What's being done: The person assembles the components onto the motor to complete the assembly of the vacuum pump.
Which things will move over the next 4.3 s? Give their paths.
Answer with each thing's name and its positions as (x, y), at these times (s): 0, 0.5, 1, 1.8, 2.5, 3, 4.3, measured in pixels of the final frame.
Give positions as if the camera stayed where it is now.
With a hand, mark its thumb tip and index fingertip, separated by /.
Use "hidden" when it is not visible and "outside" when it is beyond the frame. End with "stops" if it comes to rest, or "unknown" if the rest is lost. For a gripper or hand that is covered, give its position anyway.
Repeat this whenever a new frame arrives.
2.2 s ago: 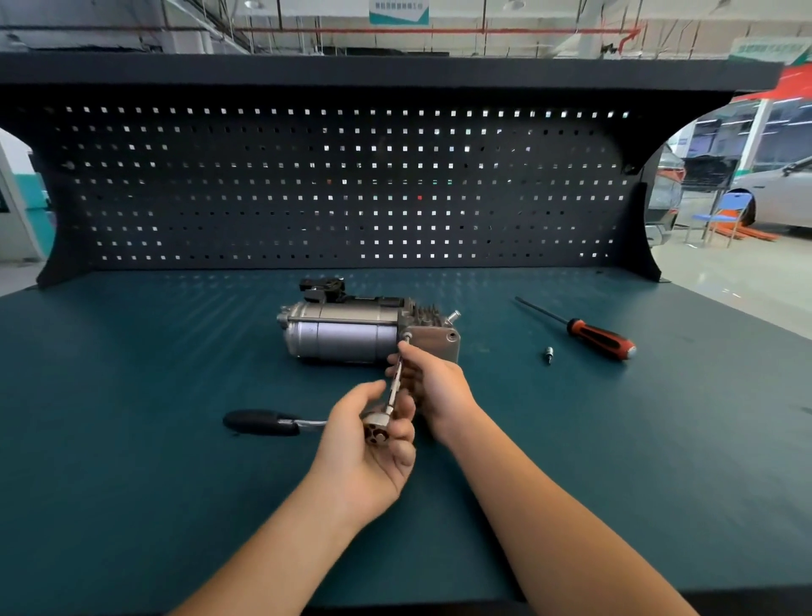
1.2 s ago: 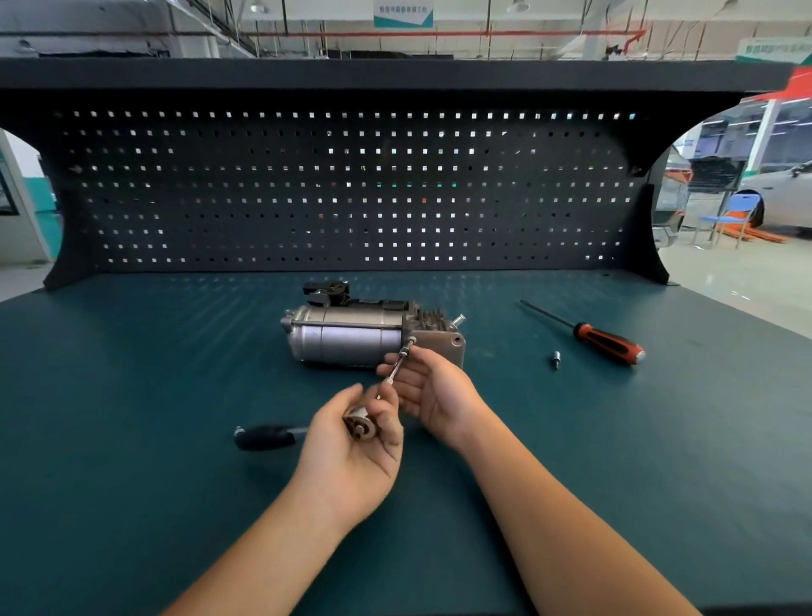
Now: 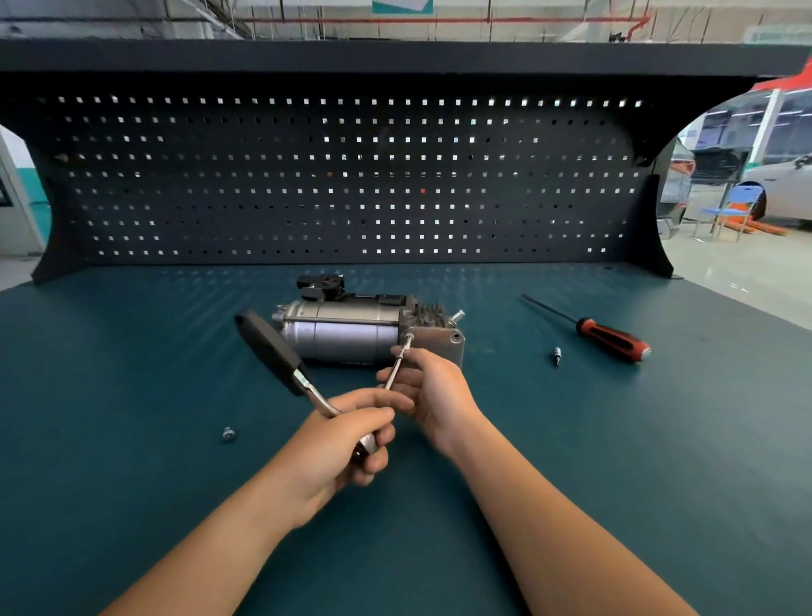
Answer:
ratchet wrench with black handle and extension: (325, 405) (319, 429) (431, 399) (366, 423) (321, 428) (252, 434) (286, 410)
silver vacuum pump motor assembly: (370, 326) (370, 326) (370, 326) (360, 330) (348, 335) stops
small silver bolt: (410, 337) (409, 339) (412, 338) (392, 341) (365, 349) stops
left hand: (389, 411)/(414, 408) (391, 374)/(403, 363) (406, 388)/(430, 354) (342, 394)/(366, 369) (301, 407)/(348, 388) (296, 398)/(318, 394) (314, 404)/(346, 363)
right hand: (399, 352)/(385, 355) (398, 344)/(391, 357) (403, 344)/(383, 352) (447, 346)/(438, 328) (423, 348)/(423, 354) (364, 375)/(362, 409) (350, 360)/(337, 379)

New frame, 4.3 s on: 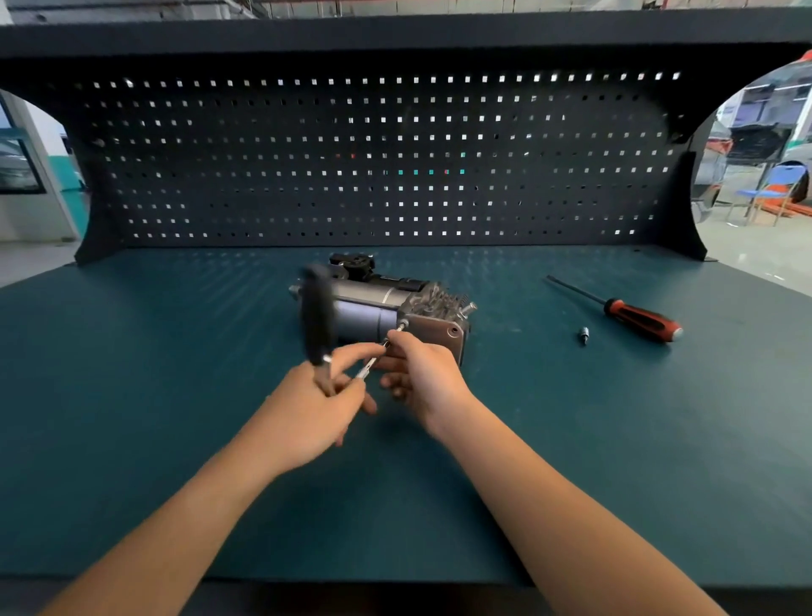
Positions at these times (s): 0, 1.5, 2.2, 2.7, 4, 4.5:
ratchet wrench with black handle and extension: (325, 378) (354, 383) (316, 377) (280, 388) (402, 465) (281, 393)
left hand: (353, 373)/(382, 334) (388, 384)/(389, 366) (351, 396)/(355, 343) (312, 364)/(318, 358) (362, 435)/(429, 387) (348, 365)/(374, 365)

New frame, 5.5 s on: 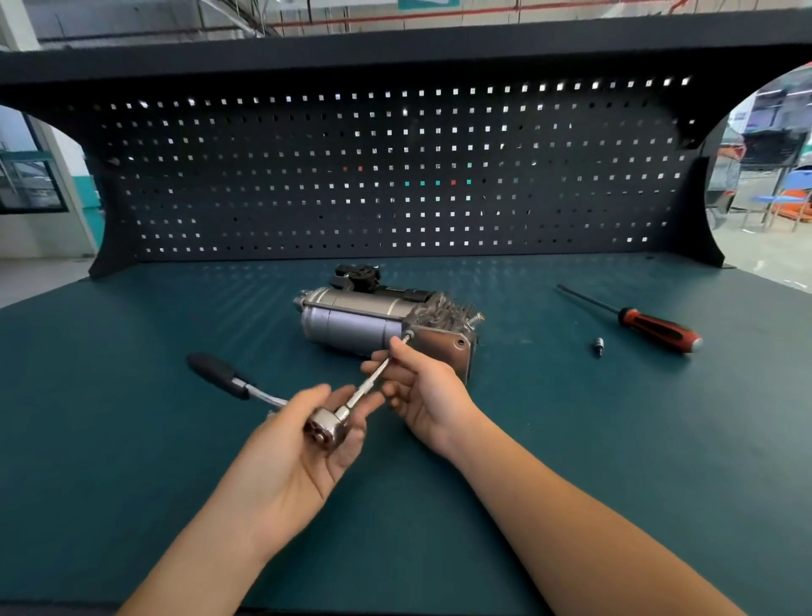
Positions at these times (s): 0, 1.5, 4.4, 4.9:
ratchet wrench with black handle and extension: (279, 404) (380, 435) (304, 384) (239, 384)
left hand: (337, 381)/(365, 385) (384, 416)/(431, 356) (255, 247)/(249, 305) unknown
right hand: (383, 340)/(370, 359) (385, 341)/(381, 371) (395, 333)/(381, 347) (329, 391)/(327, 395)

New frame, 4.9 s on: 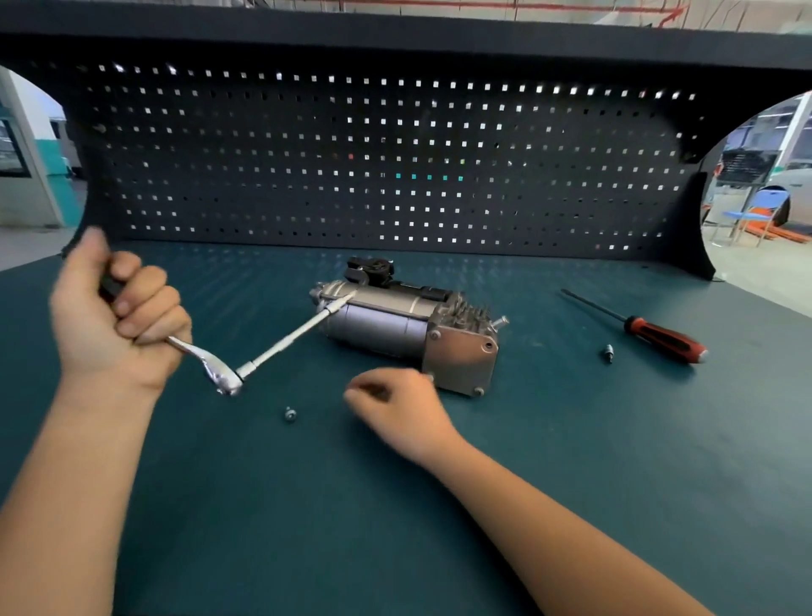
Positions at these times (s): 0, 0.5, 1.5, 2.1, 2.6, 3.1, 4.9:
ratchet wrench with black handle and extension: (272, 382) (202, 379) hidden hidden (232, 398) (387, 453) (437, 460)
small silver bolt: (289, 413) (360, 390) (490, 349) stops
right hand: (351, 388)/(347, 392) (320, 404)/(325, 401) (493, 358)/(489, 352) (485, 347)/(494, 350) (502, 337)/(505, 339) (481, 369)/(461, 370) (465, 355)/(459, 373)

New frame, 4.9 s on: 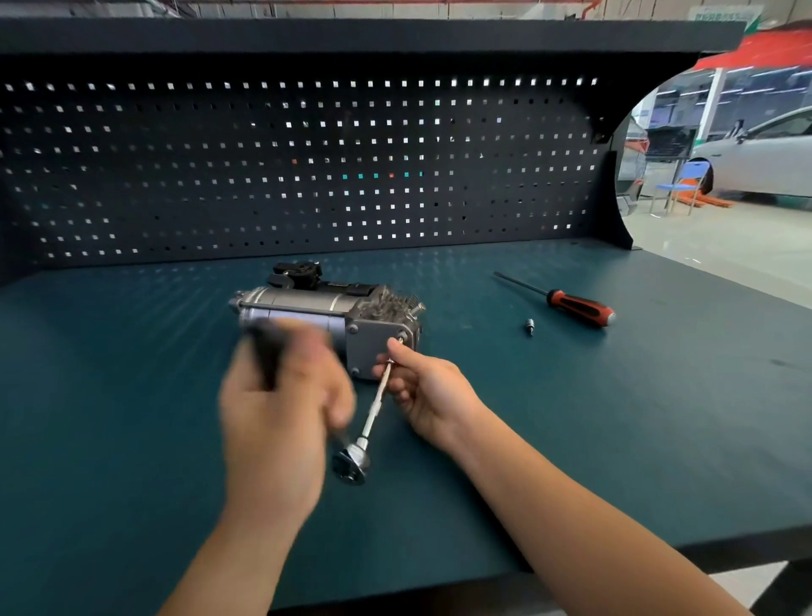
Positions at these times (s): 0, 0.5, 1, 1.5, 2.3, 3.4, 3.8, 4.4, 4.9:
ratchet wrench with black handle and extension: (340, 447) (304, 417) (387, 444) (286, 398) (306, 441) (350, 416) (307, 395) (292, 409) (408, 461)
left hand: (326, 315)/(320, 358) (399, 428)/(365, 376) (388, 430)/(408, 385) (343, 387)/(340, 358) (338, 373)/(368, 386) (396, 403)/(398, 368) (366, 393)/(371, 361) (365, 386)/(380, 367) (406, 413)/(414, 362)

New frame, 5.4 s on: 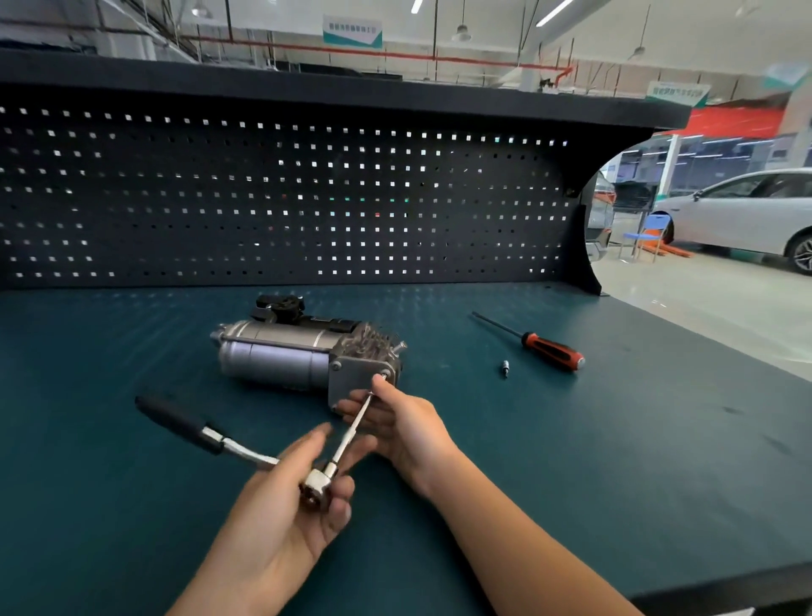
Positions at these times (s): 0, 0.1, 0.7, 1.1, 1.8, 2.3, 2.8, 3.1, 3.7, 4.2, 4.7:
ratchet wrench with black handle and extension: (260, 458) (280, 455) (300, 463) (317, 452) (346, 444) (319, 458) (381, 504) (272, 458) (385, 524) (255, 472) (390, 510)
left hand: (331, 425)/(344, 416) (342, 436)/(349, 411) (375, 441)/(383, 414) (374, 445)/(389, 422) (387, 448)/(389, 427) (368, 453)/(380, 460) (374, 449)/(368, 376) (352, 432)/(382, 438) (368, 465)/(371, 389) (326, 423)/(351, 428) (379, 450)/(371, 383)
right hand: (366, 375)/(345, 397) (365, 377)/(346, 402) (368, 378)/(353, 399) (373, 377)/(346, 401) (366, 377)/(354, 396) (371, 378)/(353, 396) (363, 378)/(354, 401) (367, 379)/(354, 398) (359, 380)/(357, 413) (363, 378)/(341, 402) (363, 377)/(364, 408)

